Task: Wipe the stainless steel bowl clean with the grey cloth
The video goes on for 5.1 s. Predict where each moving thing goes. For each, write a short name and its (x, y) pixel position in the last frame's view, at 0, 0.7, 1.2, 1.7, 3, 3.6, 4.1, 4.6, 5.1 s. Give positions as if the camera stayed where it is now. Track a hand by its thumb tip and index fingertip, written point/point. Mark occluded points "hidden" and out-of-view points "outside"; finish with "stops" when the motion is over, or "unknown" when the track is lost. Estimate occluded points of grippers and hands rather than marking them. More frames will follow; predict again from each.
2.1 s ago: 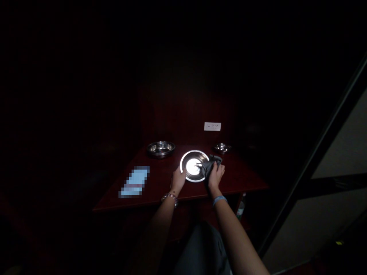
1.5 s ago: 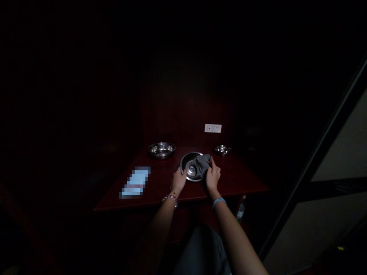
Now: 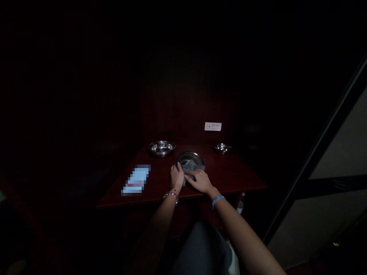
grey cloth: (192, 168) (212, 178) (212, 177) (211, 178) (209, 177) stops
left hand: (178, 163)/(180, 163) (175, 166)/(169, 161) (175, 167)/(171, 159) (177, 167)/(176, 160) (179, 168)/(180, 162) (179, 168)/(180, 162) (177, 165)/(177, 161) (180, 165)/(179, 160) (202, 185)/(209, 183)
right hand: (186, 177)/(185, 173) (219, 186)/(210, 178) (212, 182)/(208, 180) (214, 191)/(208, 179) (222, 170)/(215, 175) (208, 188)/(210, 178) (202, 187)/(210, 180) (207, 182)/(209, 178) (212, 181)/(213, 179)

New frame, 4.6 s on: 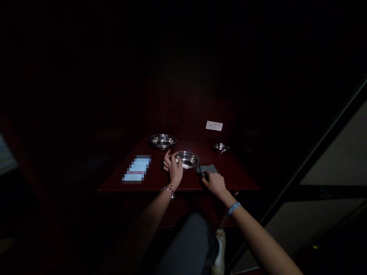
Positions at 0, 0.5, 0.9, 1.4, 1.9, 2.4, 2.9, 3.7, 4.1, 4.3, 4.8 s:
left hand: (179, 160)/(179, 155) (199, 181)/(205, 179) (201, 183)/(204, 181) (201, 181)/(203, 180) (201, 181)/(202, 179) (201, 179)/(202, 178) (202, 179)/(204, 181) (204, 185)/(207, 181) stops
right hand: (203, 178)/(205, 175) (208, 178)/(209, 176) (213, 178)/(209, 174) (212, 183)/(207, 177) (216, 185)/(209, 178) (214, 188)/(208, 180) (210, 180)/(210, 178) (213, 176)/(214, 176) (206, 177)/(205, 176) (205, 179)/(204, 177) (206, 185)/(202, 179)

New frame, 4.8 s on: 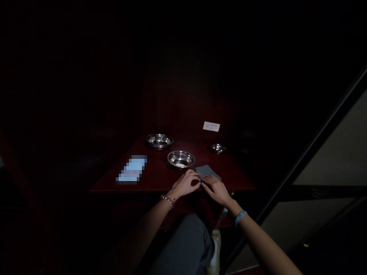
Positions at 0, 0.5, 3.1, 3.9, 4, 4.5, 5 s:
medium stainless steel bowl: (181, 159) (181, 159) (189, 162) (193, 161) stops
grey cloth: (207, 173) (206, 174) (215, 161) (190, 171) (191, 169) (191, 169) (199, 167)
left hand: (199, 183)/(201, 182) (193, 181)/(198, 172) (179, 157)/(180, 151) (186, 161)/(185, 155) (186, 161)/(185, 155) (183, 157)/(186, 157) (186, 158)/(188, 158)
right hand: (203, 185)/(199, 180) (204, 188)/(199, 180) (213, 167)/(214, 157) (187, 181)/(184, 168) (187, 180)/(183, 168) (191, 177)/(185, 169) (196, 177)/(193, 168)

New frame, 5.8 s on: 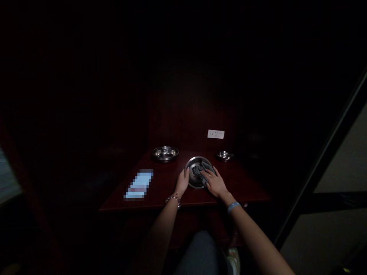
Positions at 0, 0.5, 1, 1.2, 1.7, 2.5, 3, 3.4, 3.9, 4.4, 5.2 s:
grey cloth: (203, 173) (206, 172) (209, 171) (210, 171) (209, 171) (209, 172) stops
left hand: (189, 168)/(192, 170) (188, 168)/(191, 167) (186, 168)/(189, 168) (187, 167)/(189, 167) (189, 168)/(192, 168) (189, 167)/(191, 167) (189, 168)/(191, 166) (203, 181)/(201, 172) (200, 182)/(199, 177) (200, 180)/(201, 175) unknown

